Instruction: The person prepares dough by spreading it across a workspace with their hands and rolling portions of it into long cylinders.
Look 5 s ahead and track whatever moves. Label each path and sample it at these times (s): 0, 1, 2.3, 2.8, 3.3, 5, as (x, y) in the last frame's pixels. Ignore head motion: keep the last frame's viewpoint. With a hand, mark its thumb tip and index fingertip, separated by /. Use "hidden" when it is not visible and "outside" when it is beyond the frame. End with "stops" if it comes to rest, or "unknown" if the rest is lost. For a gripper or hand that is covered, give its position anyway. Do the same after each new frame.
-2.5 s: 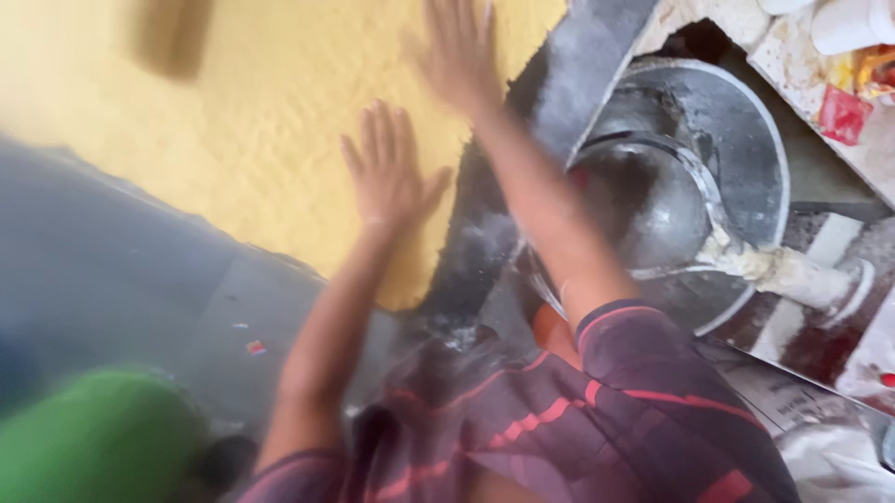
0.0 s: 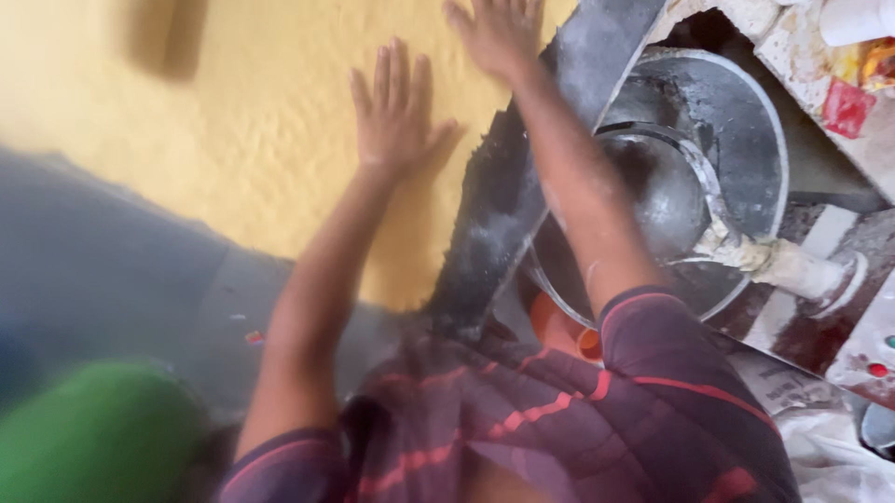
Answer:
long yellow dough roll: (151, 31) (151, 31) (151, 31) (151, 31) (151, 31) (341, 187)
left hand: (459, 124)/(418, 53) (259, 272)/(251, 240) outside outside outside (281, 210)/(282, 169)
right hand: (447, 12)/outside (391, 144)/(417, 93) outside outside outside (324, 176)/(373, 168)

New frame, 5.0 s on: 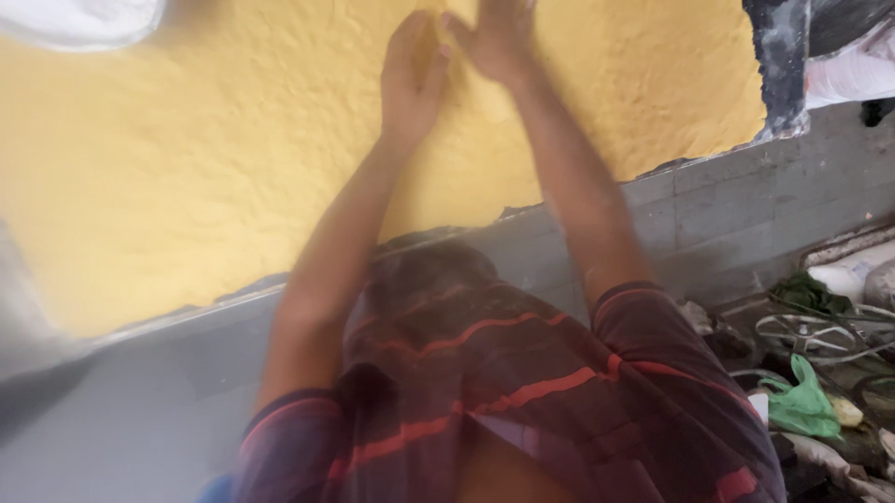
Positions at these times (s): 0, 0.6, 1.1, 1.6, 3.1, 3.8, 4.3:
long yellow dough roll: (464, 42) (438, 27) (457, 9) outside (524, 17) (433, 71) (416, 72)
left hand: (442, 51)/(419, 15) (429, 18)/(409, 0) (470, 24)/outside (463, 23)/outside (533, 78)/(498, 30) (476, 74)/(451, 33) (469, 77)/(443, 36)
right hand: (449, 22)/outside (445, 47)/(441, 4) unknown

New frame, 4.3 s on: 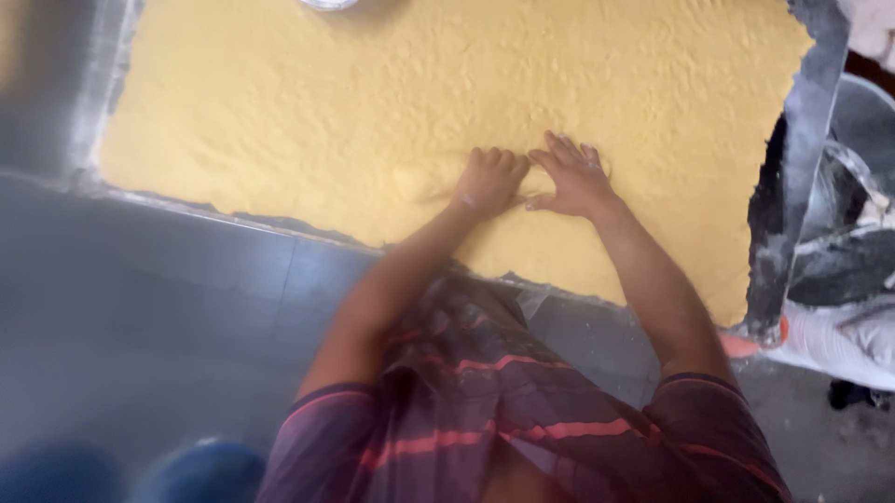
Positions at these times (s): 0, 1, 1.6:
left hand: (526, 199)/(521, 163) (479, 173)/(491, 163) (510, 203)/(513, 176)
right hand: (530, 206)/(533, 156) (527, 213)/(535, 178) (517, 213)/(532, 174)

